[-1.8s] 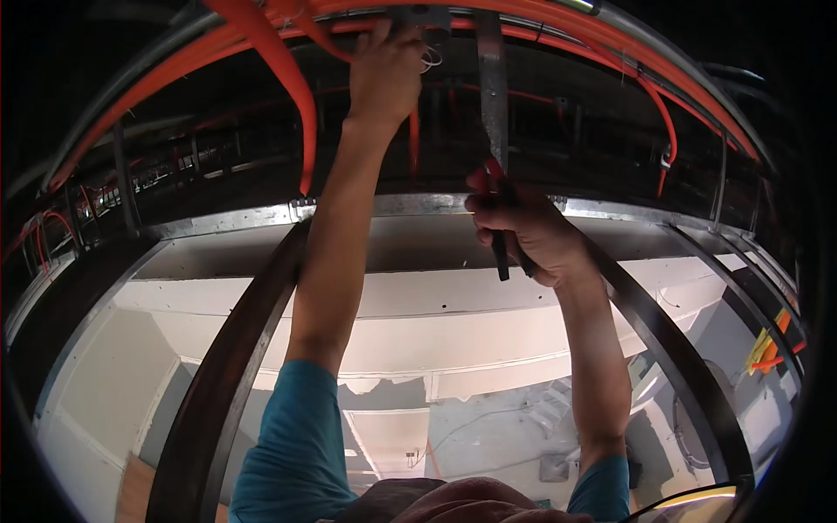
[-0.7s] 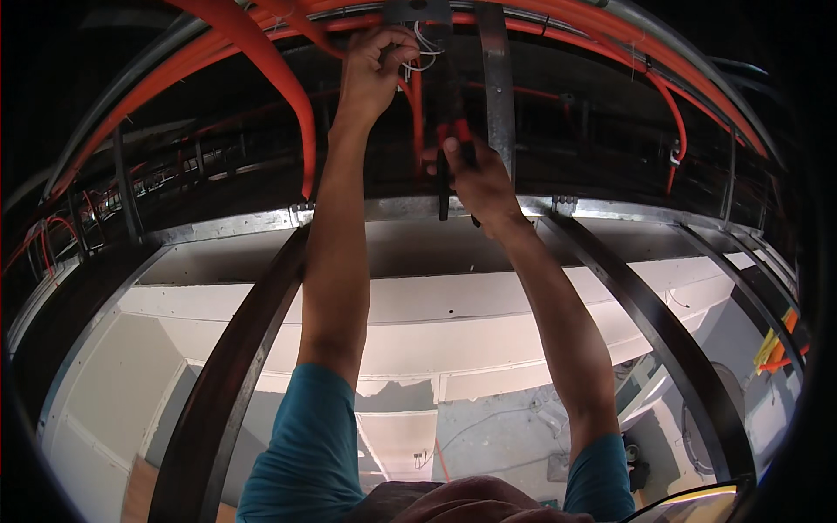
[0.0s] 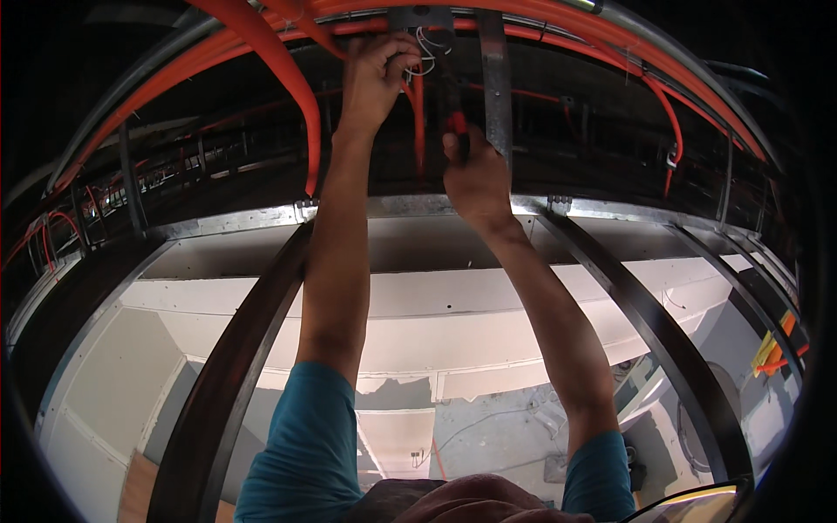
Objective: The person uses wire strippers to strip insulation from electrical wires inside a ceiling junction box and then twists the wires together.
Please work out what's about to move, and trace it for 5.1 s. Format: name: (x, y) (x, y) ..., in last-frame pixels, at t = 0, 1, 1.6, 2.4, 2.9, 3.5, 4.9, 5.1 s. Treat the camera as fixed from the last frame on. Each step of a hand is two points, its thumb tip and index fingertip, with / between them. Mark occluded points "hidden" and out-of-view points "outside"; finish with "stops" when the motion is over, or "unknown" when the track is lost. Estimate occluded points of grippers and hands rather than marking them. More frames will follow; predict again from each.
red and black wire strippers: (455, 123) (446, 102) (446, 109) stops
bunch of white electrical wires: (424, 54) (427, 48) (420, 45) stops
left hand: (412, 54)/(415, 49) (425, 37)/(429, 40) (412, 57)/(396, 42) (420, 60)/(416, 59) (414, 62)/(411, 55) (414, 59)/(413, 54) (410, 66)/(407, 60) (417, 68)/(413, 62)
right hand: (449, 135)/(461, 132) (435, 105)/(435, 110) (439, 115)/(439, 115) (432, 121)/(436, 114) (437, 126)/(447, 115) (430, 124)/(436, 117) stops

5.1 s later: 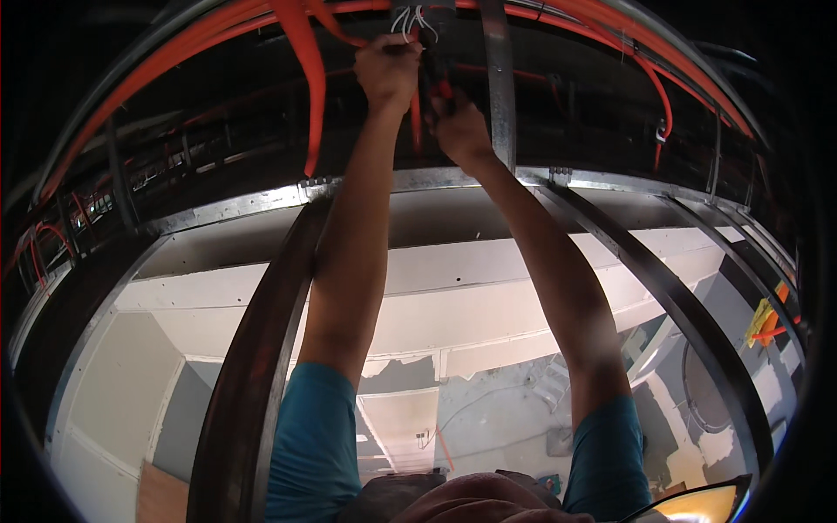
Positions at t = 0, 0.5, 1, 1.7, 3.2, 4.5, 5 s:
red and black wire strippers: (441, 90) (442, 79) (460, 77) (477, 69) (444, 70) (445, 74) (446, 78)
bunch of white electrical wires: (413, 24) (417, 15) (416, 16) (413, 24) (440, 14) (428, 29) (424, 31)
left hand: (416, 46)/(411, 41) (433, 28)/(428, 21) (434, 27)/(428, 21) (425, 48)/(420, 42) (440, 11)/(437, 12) (430, 24)/(433, 17) (424, 26)/(429, 19)
right hand: (432, 97)/(438, 95) (433, 81)/(434, 77) (445, 94)/(454, 82) (469, 68)/(482, 82) (433, 70)/(430, 73) (427, 82)/(434, 77) (435, 86)/(441, 84)

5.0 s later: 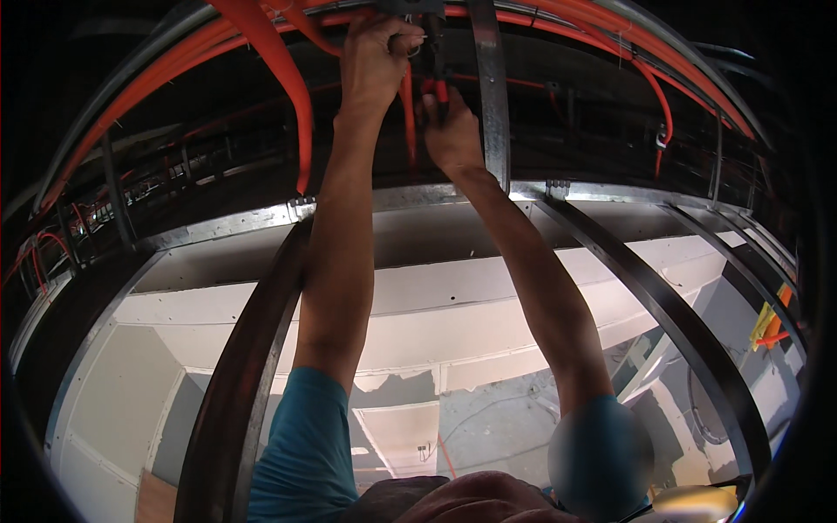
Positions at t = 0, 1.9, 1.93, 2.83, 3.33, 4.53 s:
red and black wire strippers: (437, 89) (456, 127) (459, 131) (477, 146) (477, 159) (473, 112)
bunch of white electrical wires: (412, 41) (415, 32) (414, 33) (419, 35) hidden (438, 36)
left hand: (412, 35)/(416, 28) (410, 52)/(419, 44) (409, 53)/(418, 45) (411, 54)/(420, 45) (434, 50)/(421, 54) (430, 43)/(437, 32)
right hand: (425, 98)/(433, 96) (447, 120)/(448, 133) (450, 126)/(452, 139) (472, 150)/(473, 159) (474, 161)/(475, 169) (468, 118)/(477, 123)

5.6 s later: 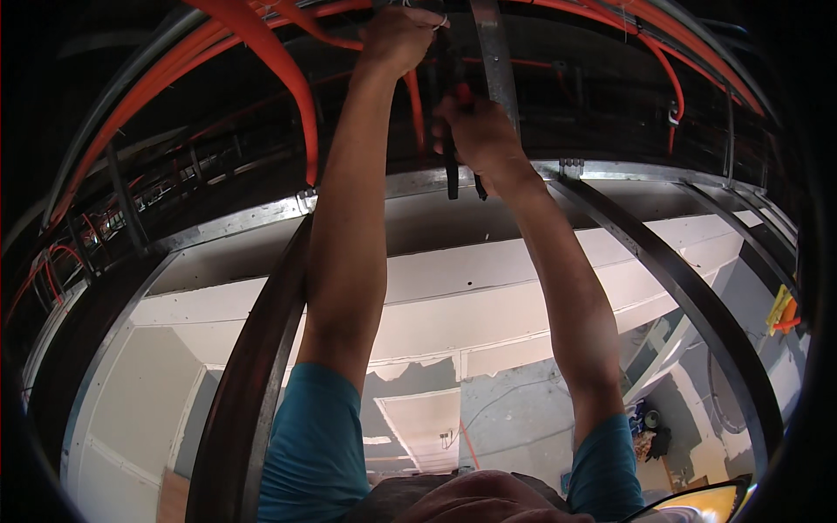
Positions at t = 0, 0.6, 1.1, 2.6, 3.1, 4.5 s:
red and black wire strippers: (458, 97) (474, 95) (478, 94) (473, 98) (474, 99) (463, 102)
right hand: (442, 99)/(439, 115) (466, 98)/(478, 101) (466, 101)/(473, 103) (468, 104)/(478, 104) (464, 101)/(468, 109) (452, 109)/(449, 123)

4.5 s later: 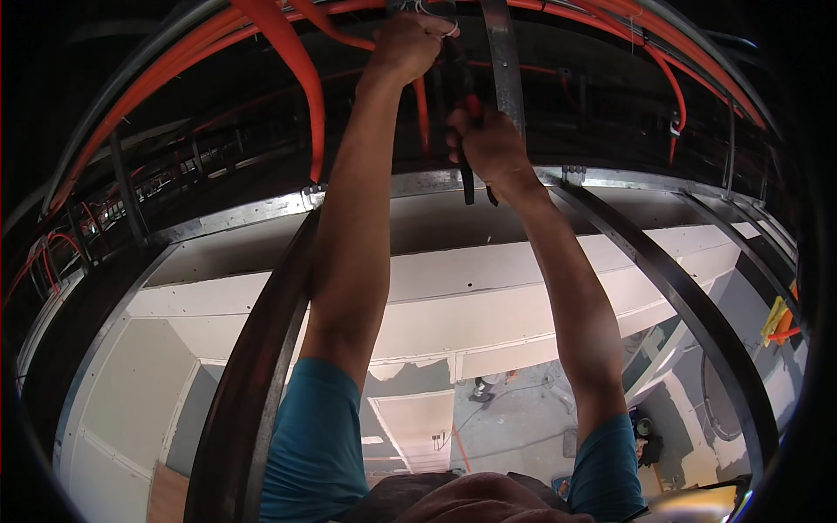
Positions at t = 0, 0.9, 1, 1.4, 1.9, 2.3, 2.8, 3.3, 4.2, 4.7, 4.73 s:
red and black wire strippers: (468, 106) (475, 104) (474, 104) (473, 103) (471, 105) (474, 104) (498, 93) (501, 84) (498, 73) (491, 25) (493, 25)
bunch of white electrical wires: (445, 25) (445, 23) (444, 22) (439, 20) (440, 22) (440, 20) (419, 13) (420, 14) hidden hidden hidden
left hand: (439, 34)/(453, 29) (437, 33)/(454, 29) (435, 32)/(454, 28) (435, 35)/(453, 29) (440, 31)/(457, 27) (441, 32)/(455, 27) (457, 51)/(447, 27) (459, 41)/(426, 43) (439, 29)/(436, 24) (422, 25)/(397, 4) (423, 27)/(400, 10)
right hand: (458, 112)/(454, 126) (471, 113)/(480, 113) (470, 112)/(480, 113) (470, 112)/(479, 114) (459, 108)/(465, 115) (460, 107)/(466, 116) (495, 95)/(507, 105) (498, 86)/(508, 84) (476, 77)/(478, 94) (449, 36)/(448, 42) (447, 34)/(447, 40)

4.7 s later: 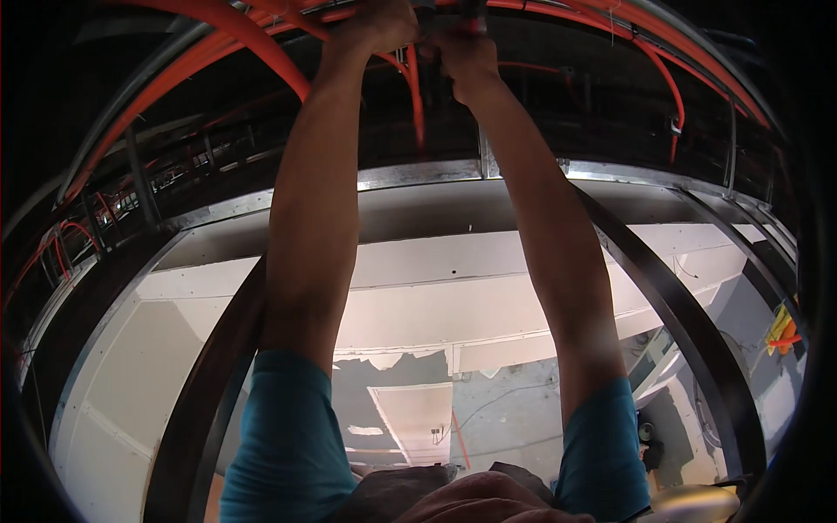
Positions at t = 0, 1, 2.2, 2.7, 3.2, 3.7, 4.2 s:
red and black wire strippers: (472, 25) (409, 67) (415, 72) (430, 61) (445, 50) (460, 40) (457, 36)
left hand: (403, 31)/(384, 15) (389, 39)/(384, 38) (392, 39)/(393, 36) stops

